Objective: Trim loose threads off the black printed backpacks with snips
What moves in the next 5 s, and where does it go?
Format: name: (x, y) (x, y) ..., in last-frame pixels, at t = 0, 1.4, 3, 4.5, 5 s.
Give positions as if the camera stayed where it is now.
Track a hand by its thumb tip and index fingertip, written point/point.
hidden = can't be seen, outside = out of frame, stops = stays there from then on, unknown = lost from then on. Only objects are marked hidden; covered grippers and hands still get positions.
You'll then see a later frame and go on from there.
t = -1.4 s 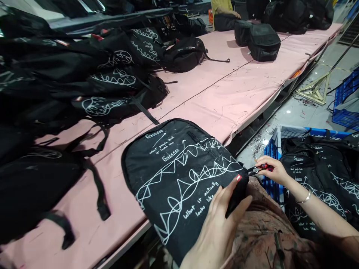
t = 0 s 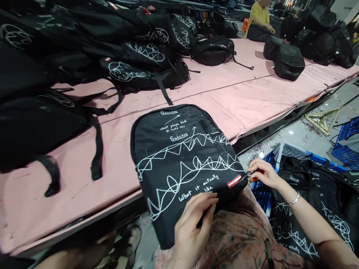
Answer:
black backpack with white print: (185, 168) (180, 171) (178, 172) hidden (191, 144)
red-handled thread snips: (254, 173) (253, 168) (242, 172) (261, 165) (256, 164)
right hand: (251, 175)/(249, 172) (249, 171)/(249, 169) (237, 177)/(238, 175) (259, 160)/(256, 167) (253, 160)/(254, 166)

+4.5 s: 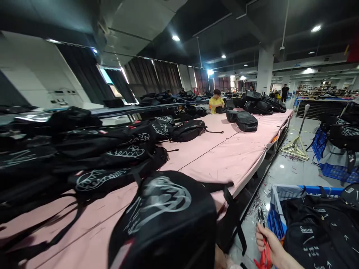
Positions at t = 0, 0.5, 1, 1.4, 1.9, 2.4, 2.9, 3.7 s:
black backpack with white print: hidden (177, 244) (176, 239) outside outside outside outside outside
red-handled thread snips: (262, 228) (254, 231) outside outside outside outside outside outside
right hand: (257, 223)/(259, 233) (249, 228)/(254, 234) outside/(222, 261) outside outside outside outside outside

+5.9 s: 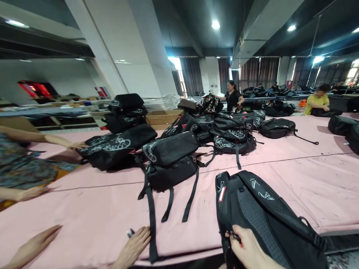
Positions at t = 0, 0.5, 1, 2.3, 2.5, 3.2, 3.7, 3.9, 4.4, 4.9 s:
black backpack with white print: (264, 223) (262, 222) (268, 235) (270, 225) (270, 228) (265, 227) (265, 225) (265, 226) (267, 226) (261, 229)
red-handled thread snips: (234, 236) (241, 223) (260, 246) (268, 230) (269, 229) (261, 233) (263, 236) (263, 237) (282, 240) (326, 240)
left hand: (178, 233)/(183, 221) (152, 237)/(152, 237) (220, 252)/(227, 256) (246, 248)/(253, 266) (251, 246)/(263, 257) (249, 247)/(249, 239) (251, 250)/(252, 242) (251, 251)/(252, 244) (244, 252)/(251, 265) outside
right hand: (231, 239)/(227, 242) (234, 228)/(229, 232) (257, 250)/(253, 245) (270, 234)/(260, 232) (260, 232)/(261, 235) (268, 239)/(262, 229) (269, 241)/(264, 232) (269, 243)/(264, 234) (282, 243)/(278, 238) (322, 246)/(317, 237)

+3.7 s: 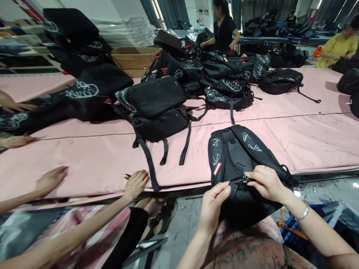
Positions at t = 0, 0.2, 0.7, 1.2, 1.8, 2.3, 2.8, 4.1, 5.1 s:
black backpack with white print: (247, 172) (247, 173) (249, 173) (244, 173) (241, 177) (241, 176) (247, 175) (238, 174) (240, 175)
red-handled thread snips: (243, 179) (244, 180) (260, 183) (296, 181) (270, 182) (274, 181) (273, 174) (258, 195) (266, 175)
left hand: (231, 189)/(233, 183) (231, 189)/(233, 184) (224, 191)/(230, 198) (249, 222)/(259, 199) (245, 181)/(243, 172) (255, 179)/(257, 182) (258, 178)/(256, 182) (252, 165)/(248, 172) (250, 169)/(247, 175)
right hand: (248, 183)/(245, 176) (248, 184)/(245, 178) (260, 185)/(257, 181) (291, 185)/(288, 179) (259, 187)/(258, 178) (265, 187)/(264, 179) (278, 174)/(273, 171) (262, 187)/(259, 190) (270, 178)/(268, 174)

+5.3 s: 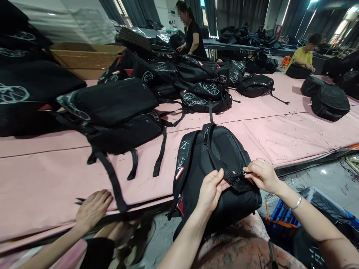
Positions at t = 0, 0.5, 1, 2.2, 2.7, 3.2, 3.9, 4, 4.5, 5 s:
black backpack with white print: (216, 176) (216, 178) (220, 179) (219, 179) (220, 181) (220, 184) (225, 179) (224, 178) (226, 178) (227, 180)
red-handled thread snips: (242, 174) (241, 176) (256, 170) (260, 180) hidden hidden (232, 178) (234, 176) (238, 177) (253, 176)
right hand: (246, 175)/(244, 173) (245, 177)/(241, 173) (256, 173)/(251, 168) (255, 186)/(254, 179) unknown

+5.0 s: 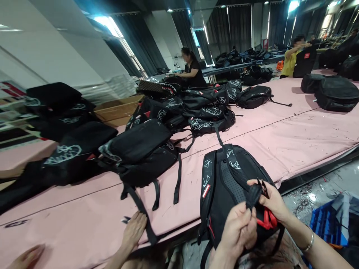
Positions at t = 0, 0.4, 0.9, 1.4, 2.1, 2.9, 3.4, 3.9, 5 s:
black backpack with white print: (238, 198) (240, 197) (240, 195) (241, 195) (240, 200) (244, 200) (241, 191) (216, 162) (215, 157)
red-handled thread snips: (264, 191) (258, 189) (253, 194) (253, 196) (265, 184) (269, 172) (269, 171) (257, 187) (260, 174)
left hand: (249, 209)/(254, 217) (246, 207)/(245, 201) (242, 204)/(241, 198) (244, 204)/(245, 199) (206, 200)/(205, 196) (204, 202)/(203, 201) unknown
right hand: (258, 197)/(254, 192) (250, 190)/(253, 188) (258, 197)/(254, 193) (257, 196)/(256, 196) (267, 184)/(265, 183) (268, 171)/(266, 170) (266, 170)/(263, 172) (260, 186)/(260, 172) (260, 177)/(255, 175)

